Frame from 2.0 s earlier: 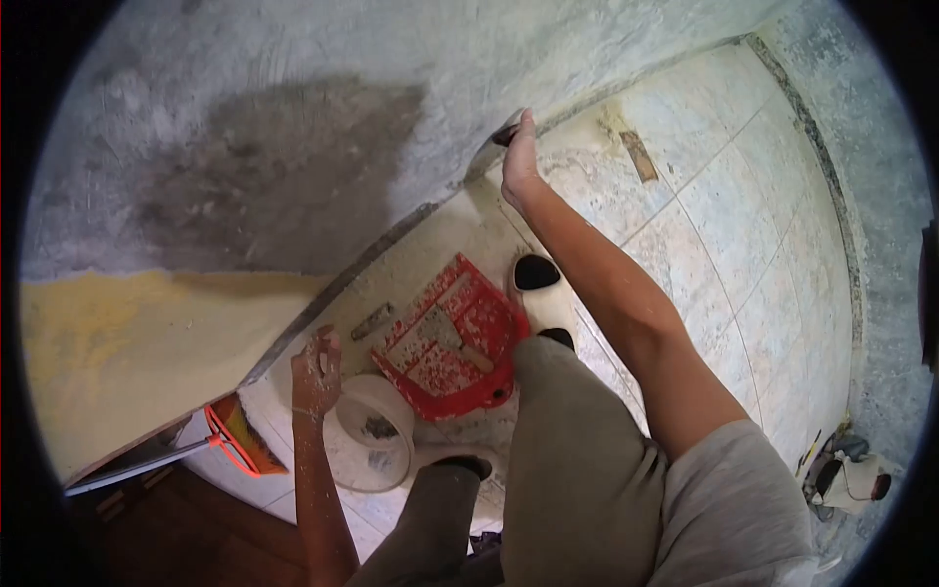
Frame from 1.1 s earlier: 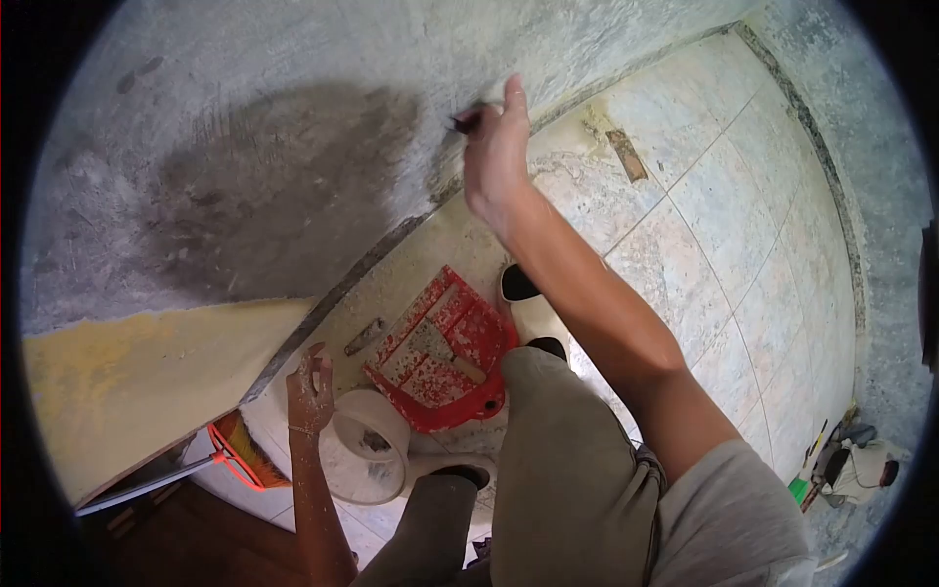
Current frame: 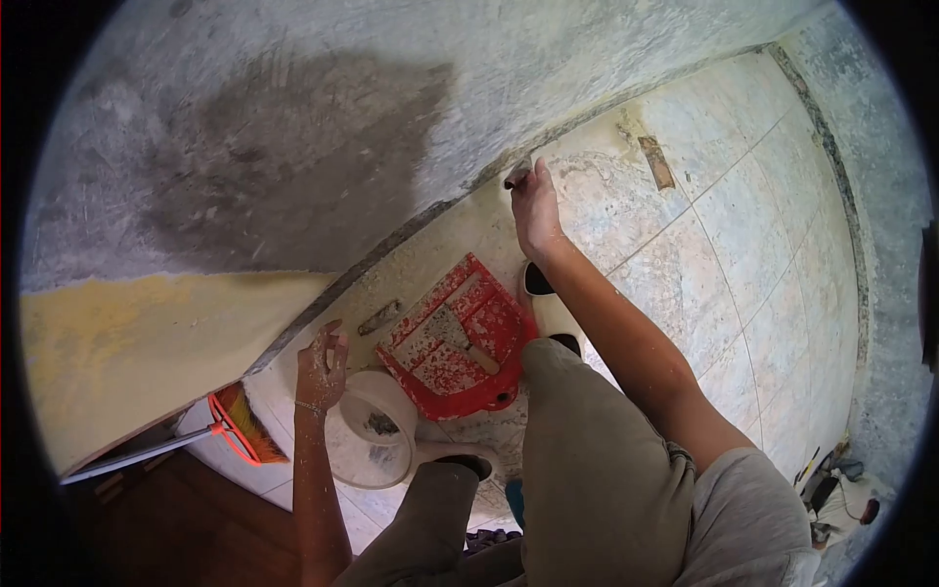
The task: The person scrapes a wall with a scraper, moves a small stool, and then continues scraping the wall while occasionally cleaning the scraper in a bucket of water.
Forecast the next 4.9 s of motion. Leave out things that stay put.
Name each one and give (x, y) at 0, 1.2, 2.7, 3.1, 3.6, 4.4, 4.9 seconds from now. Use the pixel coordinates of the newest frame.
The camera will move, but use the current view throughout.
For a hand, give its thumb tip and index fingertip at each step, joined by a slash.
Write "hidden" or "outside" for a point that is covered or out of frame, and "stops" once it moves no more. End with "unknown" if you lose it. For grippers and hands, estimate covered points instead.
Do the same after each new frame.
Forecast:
small metal trowel scraper: (519, 175) (500, 193) (466, 195) (462, 181) (460, 176) (474, 170) (465, 170)
right hand: (540, 159)/(512, 169) (531, 177)/(501, 182) (506, 171)/(461, 184) (514, 154)/(465, 168) (515, 145)/(462, 161) (511, 146)/(474, 156) (472, 154)/(479, 154)

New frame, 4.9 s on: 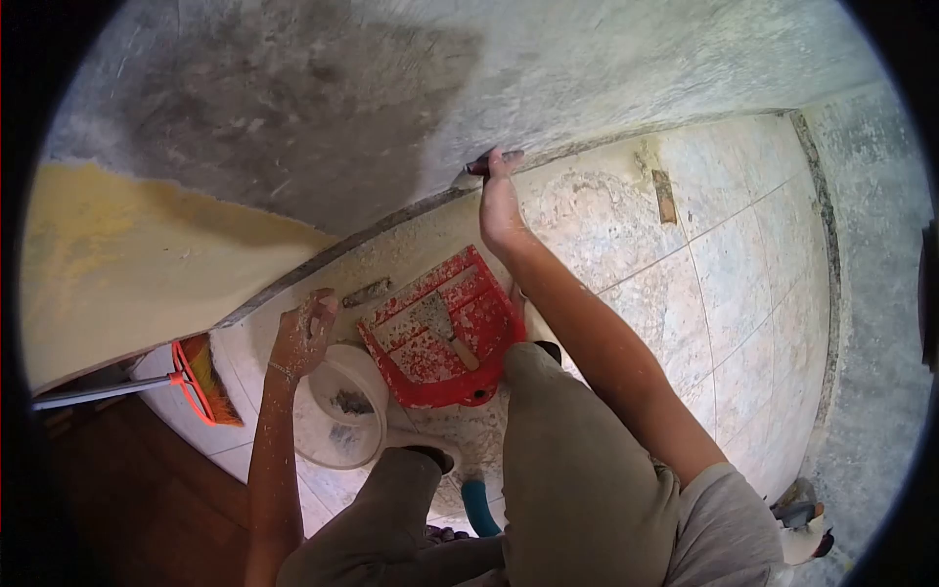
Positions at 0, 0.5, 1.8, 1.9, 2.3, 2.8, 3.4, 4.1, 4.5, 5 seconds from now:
small metal trowel scraper: (490, 163) (527, 143) (374, 208) (358, 203) (358, 198) (327, 134) (334, 131) (426, 188) (417, 185) (449, 163)
right hand: (502, 149)/(505, 151) (540, 125)/(561, 138) (414, 225)/(369, 205) (391, 211)/(339, 197) (390, 197)/(334, 211) (340, 175)/(292, 178) (355, 189)/(297, 187) (438, 198)/(398, 203) (407, 216)/(385, 207) (484, 186)/(436, 181)

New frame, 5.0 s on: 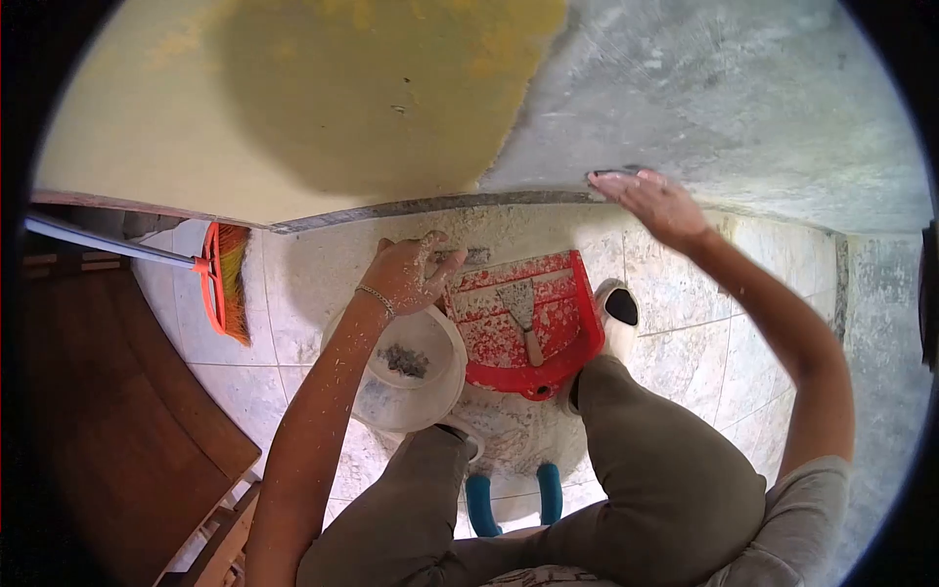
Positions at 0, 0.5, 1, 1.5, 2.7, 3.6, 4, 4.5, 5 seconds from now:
small metal trowel scraper: (616, 173) (699, 253) (516, 254) (568, 261) (595, 177) (671, 184) (674, 170) (656, 181) (619, 156)
left hand: (459, 258)/(442, 241) (452, 260)/(433, 246) (424, 273)/(407, 261) (431, 270)/(410, 269) (434, 273)/(416, 270) stops
right hand: (635, 206)/(600, 183) (699, 265)/(689, 248) (517, 223)/(509, 234) (587, 255)/(564, 246) (605, 174)/(595, 158) (678, 185)/(670, 173) (679, 170)/(713, 173) (664, 171)/(695, 178) (597, 163)/(653, 148)

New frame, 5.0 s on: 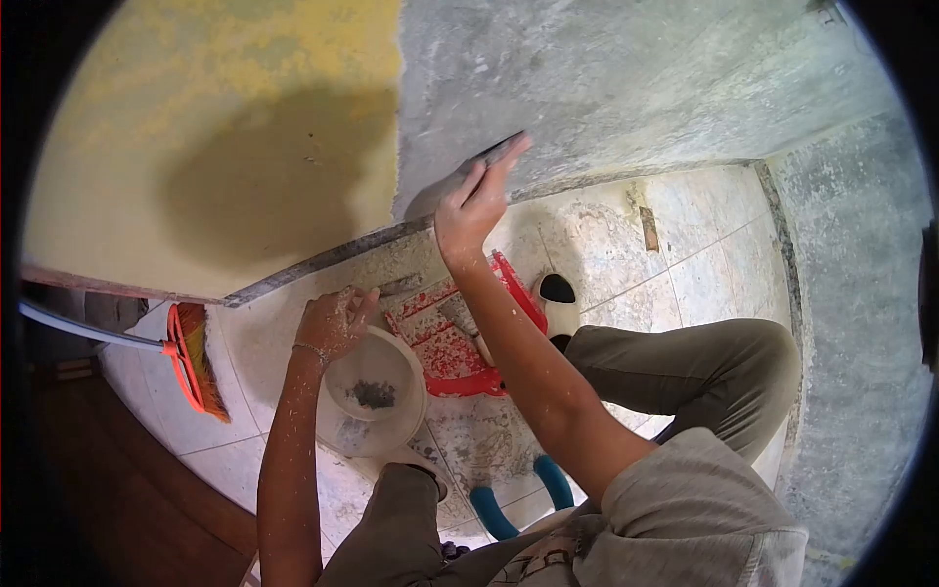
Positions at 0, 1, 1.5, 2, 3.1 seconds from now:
small metal trowel scraper: (496, 151) (491, 170) (530, 165) (533, 180) (439, 309)
right hand: (477, 162)/(520, 134) (508, 177)/(473, 184) (543, 183)/(514, 177) (555, 192)/(526, 185) (459, 277)/(457, 281)

